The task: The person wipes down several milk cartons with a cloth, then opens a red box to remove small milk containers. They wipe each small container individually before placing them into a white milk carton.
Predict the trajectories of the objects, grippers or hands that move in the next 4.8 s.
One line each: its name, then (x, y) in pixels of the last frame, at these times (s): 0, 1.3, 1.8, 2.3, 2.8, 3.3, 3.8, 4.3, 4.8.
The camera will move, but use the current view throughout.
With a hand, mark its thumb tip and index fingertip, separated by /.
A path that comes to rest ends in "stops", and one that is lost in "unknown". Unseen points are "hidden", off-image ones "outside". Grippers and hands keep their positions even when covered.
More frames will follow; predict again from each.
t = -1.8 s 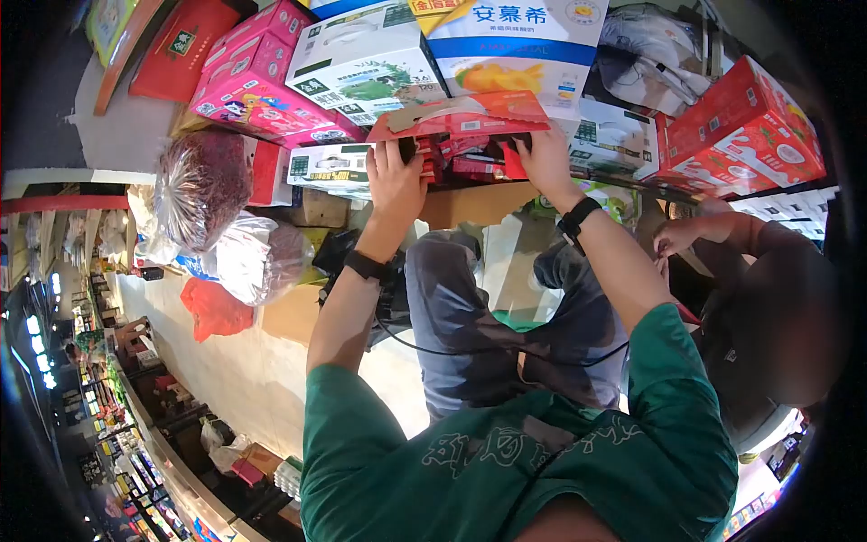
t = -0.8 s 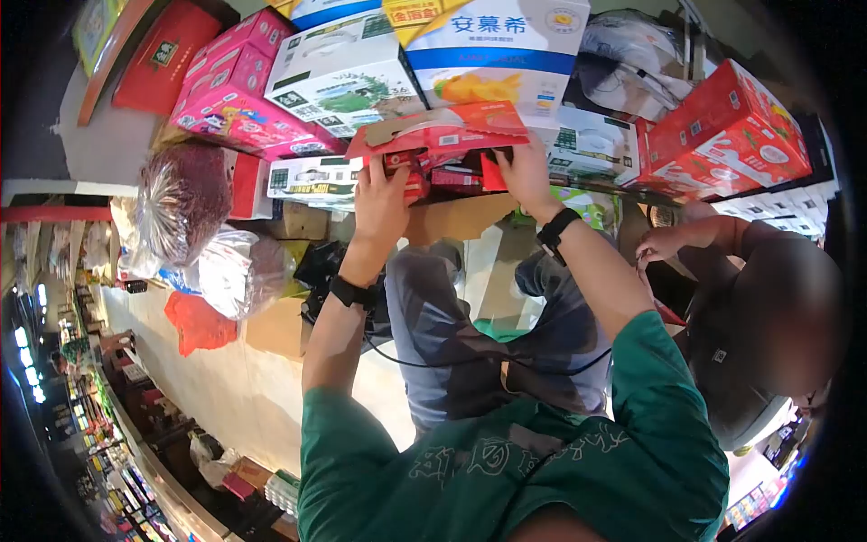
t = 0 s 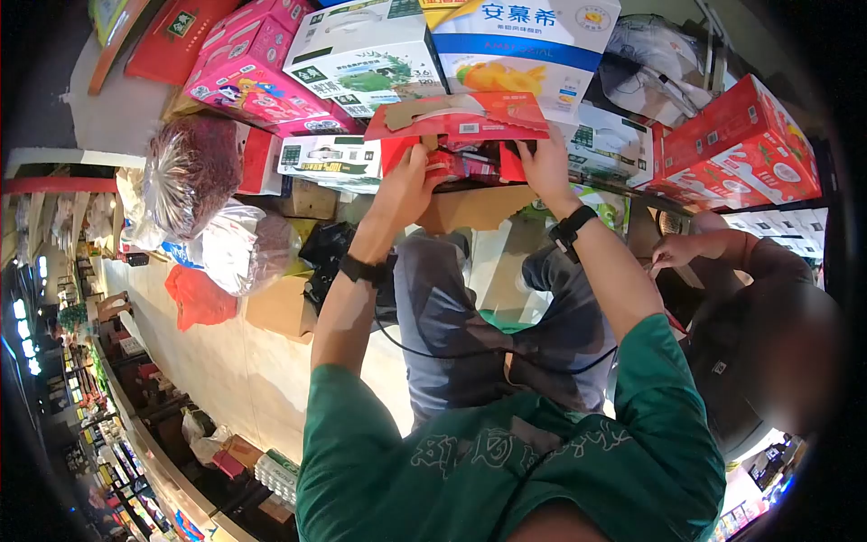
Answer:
small red milk carton: (436, 163) (361, 158) (353, 154) (354, 144) (353, 144) (370, 155) (395, 169) (414, 118) (437, 127)
dark brown cloth: hidden (496, 200) (497, 228) (429, 209) (406, 226) (457, 224) (475, 205) (496, 195) (467, 127)
left hand: (436, 173)/(427, 146) (349, 157)/(332, 148) (347, 152)/(326, 141) (355, 145)/(337, 126) (356, 143)/(334, 125) (369, 152)/(350, 133) (391, 177)/(376, 152) (411, 121)/(396, 93) (449, 145)/(440, 101)
right hand: (520, 139)/(525, 118) (513, 209)/(506, 185) (515, 235)/(506, 214) (427, 211)/(411, 184) (416, 236)/(411, 216) (477, 235)/(471, 211) (492, 219)/(487, 197) (509, 202)/(506, 176) (474, 112)/(469, 92)

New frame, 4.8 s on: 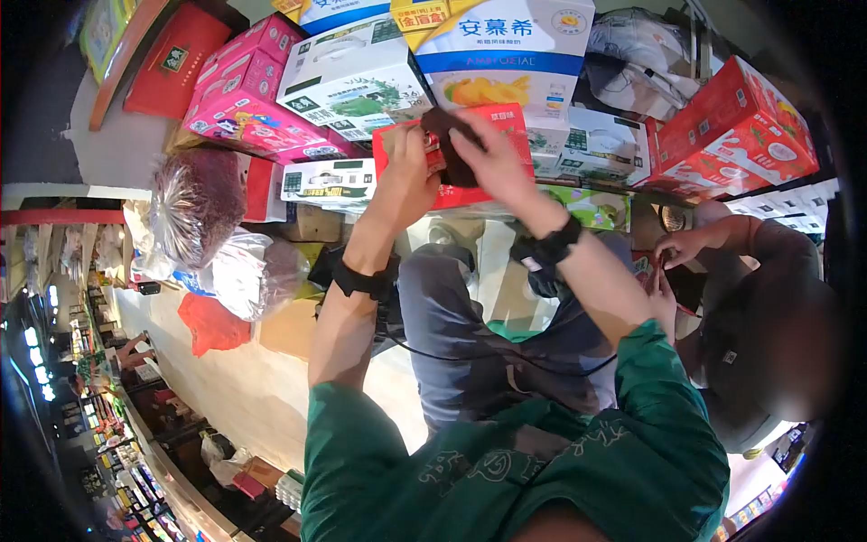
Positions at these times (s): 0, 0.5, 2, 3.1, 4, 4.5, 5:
small red milk carton: (425, 149) (427, 149) (438, 165) (434, 162) (421, 172) (411, 171) (417, 178)
dark brown cloth: (454, 146) (464, 161) (491, 157) (477, 171) (445, 174) (454, 178) (462, 177)
left hand: (439, 165)/(426, 123) (452, 152)/(416, 127) (432, 169)/(431, 136) (428, 175)/(431, 134) (419, 190)/(424, 142) (396, 174)/(372, 144) (403, 187)/(415, 150)
right hand: (458, 131)/(453, 112) (464, 150)/(462, 139) (493, 149)/(495, 141) (480, 162)/(481, 151) (447, 172)/(455, 155) (456, 176)/(463, 160) (461, 173)/(466, 156)

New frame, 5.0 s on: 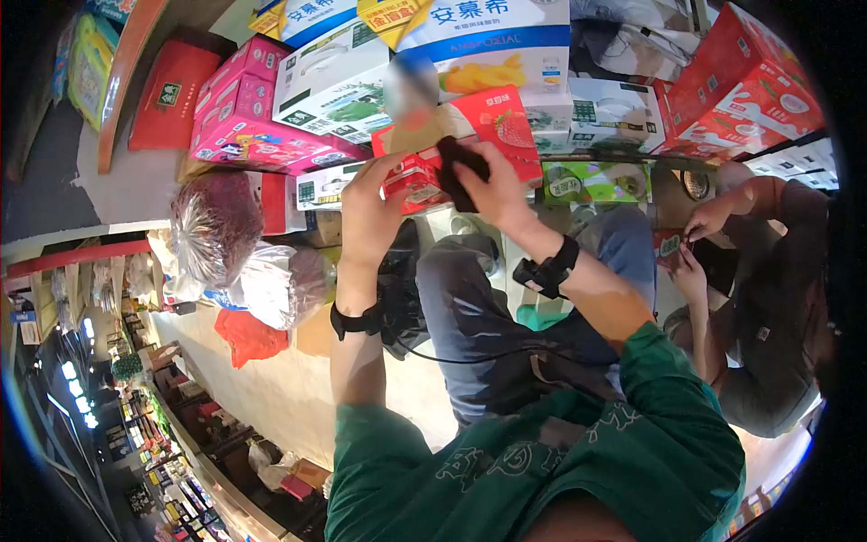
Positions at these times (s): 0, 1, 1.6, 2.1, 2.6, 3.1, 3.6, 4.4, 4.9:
red cardboard milk box: (458, 146) (458, 146) (458, 146) (458, 146) (458, 146) (458, 146) (444, 157) (443, 152) (448, 149)
small red milk carton: (412, 179) (410, 170) (417, 165) (410, 169) (417, 162) (404, 179) (380, 259) (439, 129) (441, 132)
dark brown cloth: (461, 171) (495, 172) (452, 148) (451, 166) (464, 148) (459, 173) (510, 147) (477, 30) (476, 26)
left hand: (400, 190)/(404, 151) (386, 179)/(388, 140) (404, 175)/(411, 141) (422, 172)/(399, 147) (421, 180)/(406, 130) (385, 201)/(370, 160) (374, 278)/(350, 246) (443, 129)/(420, 107) (448, 129)/(429, 131)
right hand: (458, 166)/(462, 148) (499, 166)/(505, 154) (449, 139)/(455, 120) (453, 162)/(454, 149) (459, 146)/(466, 131) (469, 176)/(466, 155) (533, 171)/(516, 153) (487, 49)/(478, 36) (487, 48)/(480, 37)

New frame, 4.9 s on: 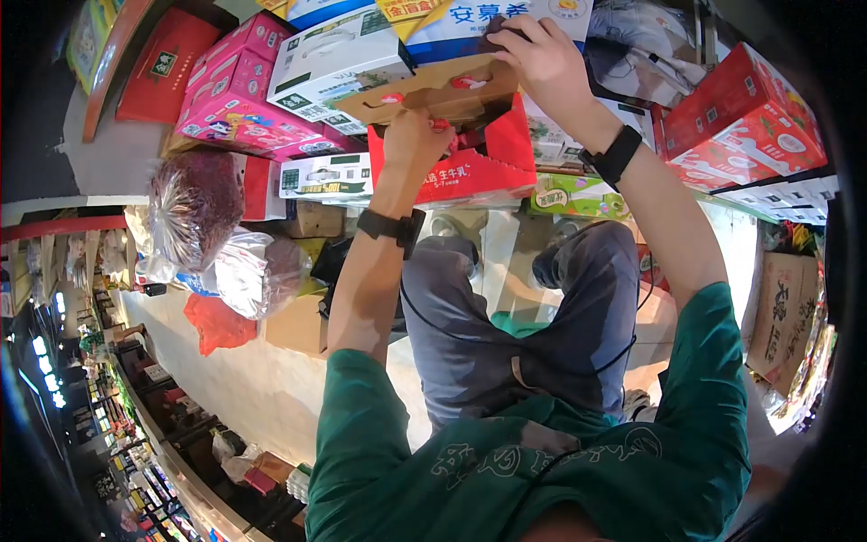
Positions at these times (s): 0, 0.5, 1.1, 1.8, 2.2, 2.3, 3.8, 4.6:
red cardboard milk box: (452, 149) (453, 148) (452, 147) (449, 155) (450, 154) (451, 154) (661, 142) (634, 130)
dark brown cloth: (497, 30) (499, 29) (498, 31) (519, 114) (521, 153) (522, 154) (721, 311) (713, 316)
left hand: (449, 129)/(429, 129) (457, 119)/(441, 112) (468, 141)/(427, 111) (432, 190)/(403, 153) (452, 212)/(437, 165) (457, 211)/(437, 161) (676, 184)/(682, 146) (654, 167)/(659, 130)
right hand: (505, 54)/(500, 41) (505, 52)/(499, 38) (504, 53)/(499, 39) (523, 130)/(517, 110) (527, 180)/(523, 161) (529, 179)/(526, 161) (725, 299)/(730, 295) (717, 307)/(722, 302)

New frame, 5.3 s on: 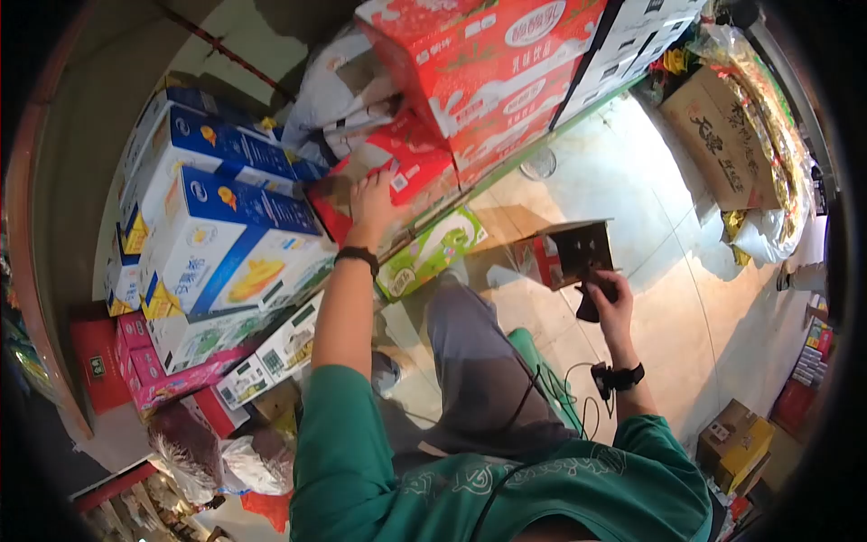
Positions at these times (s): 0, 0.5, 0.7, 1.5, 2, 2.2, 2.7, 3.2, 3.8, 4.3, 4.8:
dark brown cloth: (595, 298) (589, 310) (588, 319) (584, 323) (589, 317) (581, 294) (461, 294) (280, 356) (293, 357) (248, 346) (271, 340)
left hand: (406, 206)/(389, 175) (399, 210)/(382, 175) (406, 116)/(341, 77) (447, 71)/outside (383, 104)/(352, 29) (264, 251)/(237, 205) (278, 397)/(267, 381) (299, 370)/(279, 359) (309, 349)/(286, 339) (247, 346)/(237, 339) (282, 334)/(269, 329)
right hand: (591, 289)/(598, 276) (583, 302)/(592, 290) (585, 312)/(593, 300) (581, 320)/(589, 307) (589, 312)/(595, 301) (578, 290)/(583, 277) (454, 289)/(457, 271) (284, 367)/(273, 336) (313, 324)/(295, 304) stops

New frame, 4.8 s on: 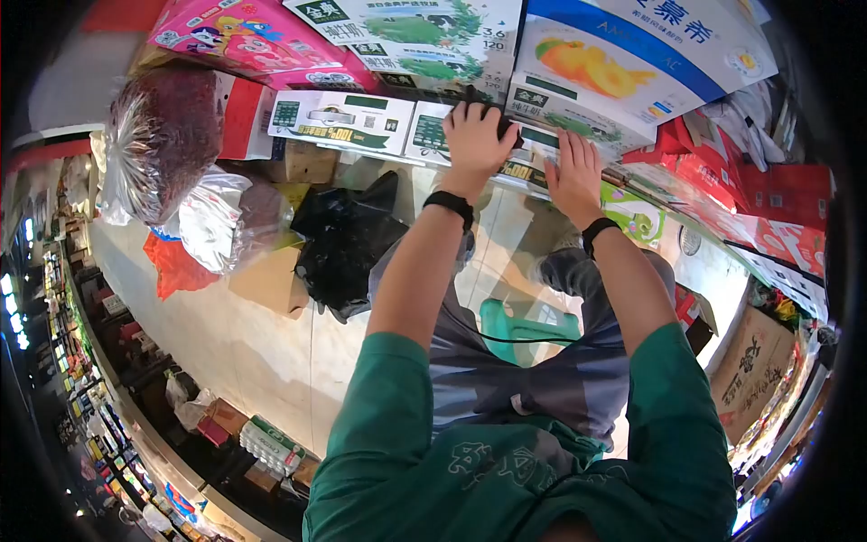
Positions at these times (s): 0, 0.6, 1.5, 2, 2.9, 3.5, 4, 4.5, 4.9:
dark brown cloth: (485, 119) (466, 116) (525, 146) (438, 123) (597, 174) (465, 124) (443, 123) (528, 140) (488, 124)
left hand: (512, 130)/(499, 108) (494, 134)/(484, 110) (539, 167)/(543, 142) (450, 129)/(443, 107) (605, 197)/(609, 179) (463, 128)/(467, 114) (444, 126)/(442, 105) (538, 153)/(537, 129) (497, 140)/(501, 119)
right hand: (550, 163)/(563, 130) (558, 161)/(564, 130) (565, 164)/(572, 136) (563, 164)/(571, 138) (656, 166)/(630, 150) (652, 185)/(630, 174) (556, 154)/(568, 134) stops

